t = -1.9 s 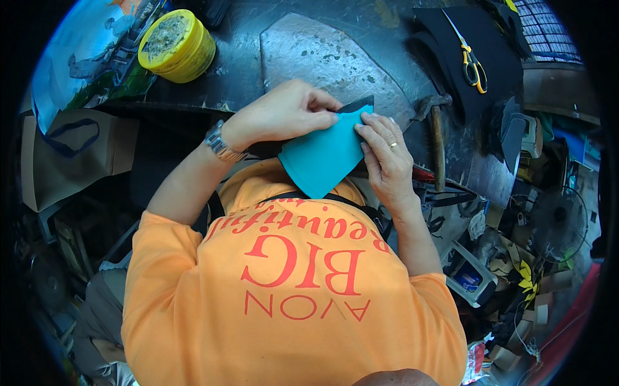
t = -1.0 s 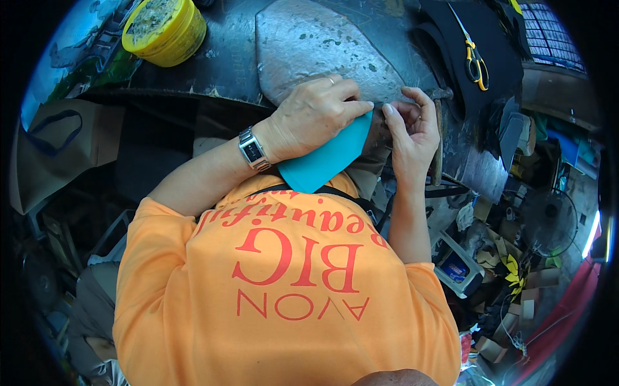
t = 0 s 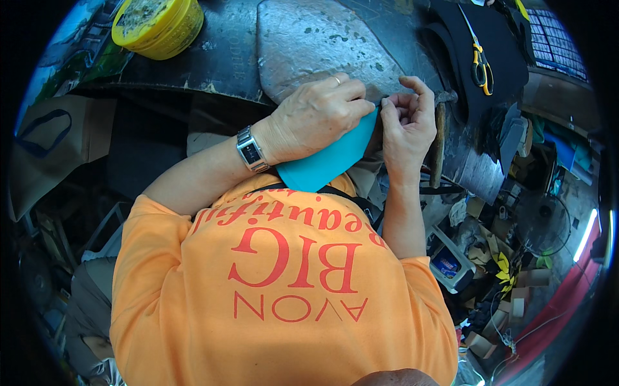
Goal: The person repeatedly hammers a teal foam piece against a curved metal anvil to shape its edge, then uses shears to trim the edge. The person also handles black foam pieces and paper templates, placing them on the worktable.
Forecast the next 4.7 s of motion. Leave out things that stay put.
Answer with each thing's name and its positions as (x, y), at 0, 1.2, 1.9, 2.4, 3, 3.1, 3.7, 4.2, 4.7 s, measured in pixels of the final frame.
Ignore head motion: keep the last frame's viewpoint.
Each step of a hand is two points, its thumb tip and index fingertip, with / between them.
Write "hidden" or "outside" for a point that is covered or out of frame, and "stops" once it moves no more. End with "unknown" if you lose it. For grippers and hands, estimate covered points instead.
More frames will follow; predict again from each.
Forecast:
wooden-handled hammer: (440, 128) (422, 126) (405, 127) (413, 125) (407, 124) (426, 128) (390, 134) (405, 125) (429, 134)
left hand: (356, 116)/(367, 105) (358, 113)/(367, 104) (349, 111)/(354, 101) (352, 113)/(353, 102) (340, 116)/(341, 103) (340, 117)/(341, 104) (339, 117)/(340, 103) (334, 120)/(335, 102) (333, 113)/(346, 64)
right hand: (386, 101)/(402, 80) (409, 150)/(421, 129) (394, 153)/(403, 133) (396, 158)/(406, 135) (395, 160)/(403, 141) (401, 163)/(410, 143) (380, 157)/(387, 144) (394, 156)/(403, 140) (394, 165)/(412, 134)

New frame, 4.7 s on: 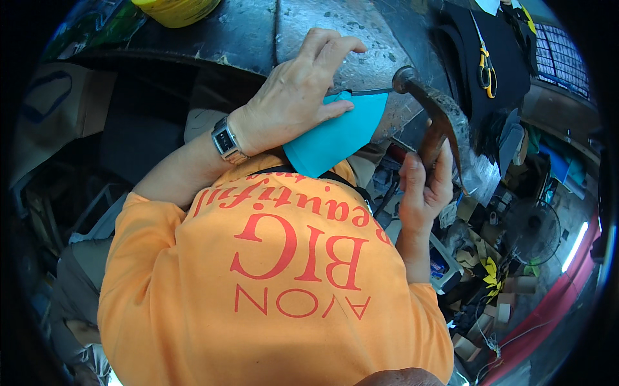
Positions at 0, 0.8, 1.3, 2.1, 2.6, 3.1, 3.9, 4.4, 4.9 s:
teal and black foam piece: (335, 133) (347, 112) (349, 105) (327, 91) (325, 91) (328, 87) (486, 141) (513, 146) (513, 146)
wooden-handled hammer: (436, 125) (436, 117) (479, 121) (391, 124) (423, 117) (419, 120) (439, 131) stops
left hand: (343, 98)/(362, 50) (325, 144)/(359, 115) (340, 80)/(365, 60) (330, 65)/(337, 43) (328, 66)/(335, 45) (328, 66)/(333, 45) (365, 106)/(386, 95) (369, 94)/(377, 87) outside
right hand: (400, 153)/(420, 125) (420, 135)/(436, 118) (450, 148)/(473, 126) (380, 150)/(389, 128) (411, 144)/(421, 124) (410, 140)/(421, 124) (494, 150)/(519, 139) (533, 131)/(527, 114) outside

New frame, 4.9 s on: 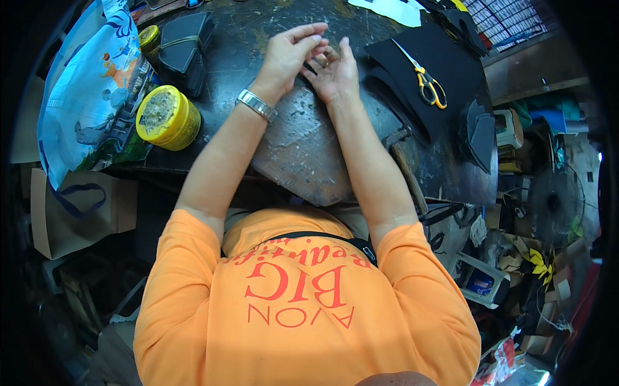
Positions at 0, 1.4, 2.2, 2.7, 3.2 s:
left hand: (317, 38)/(324, 28) (303, 45)/(309, 46) (303, 45)/(310, 43) (296, 43)/(304, 43) (297, 43)/(303, 43)
right hand: (349, 38)/(316, 40) (321, 45)/(307, 46) (328, 42)/(312, 41) (305, 52)/(302, 41) (300, 54)/(303, 40)

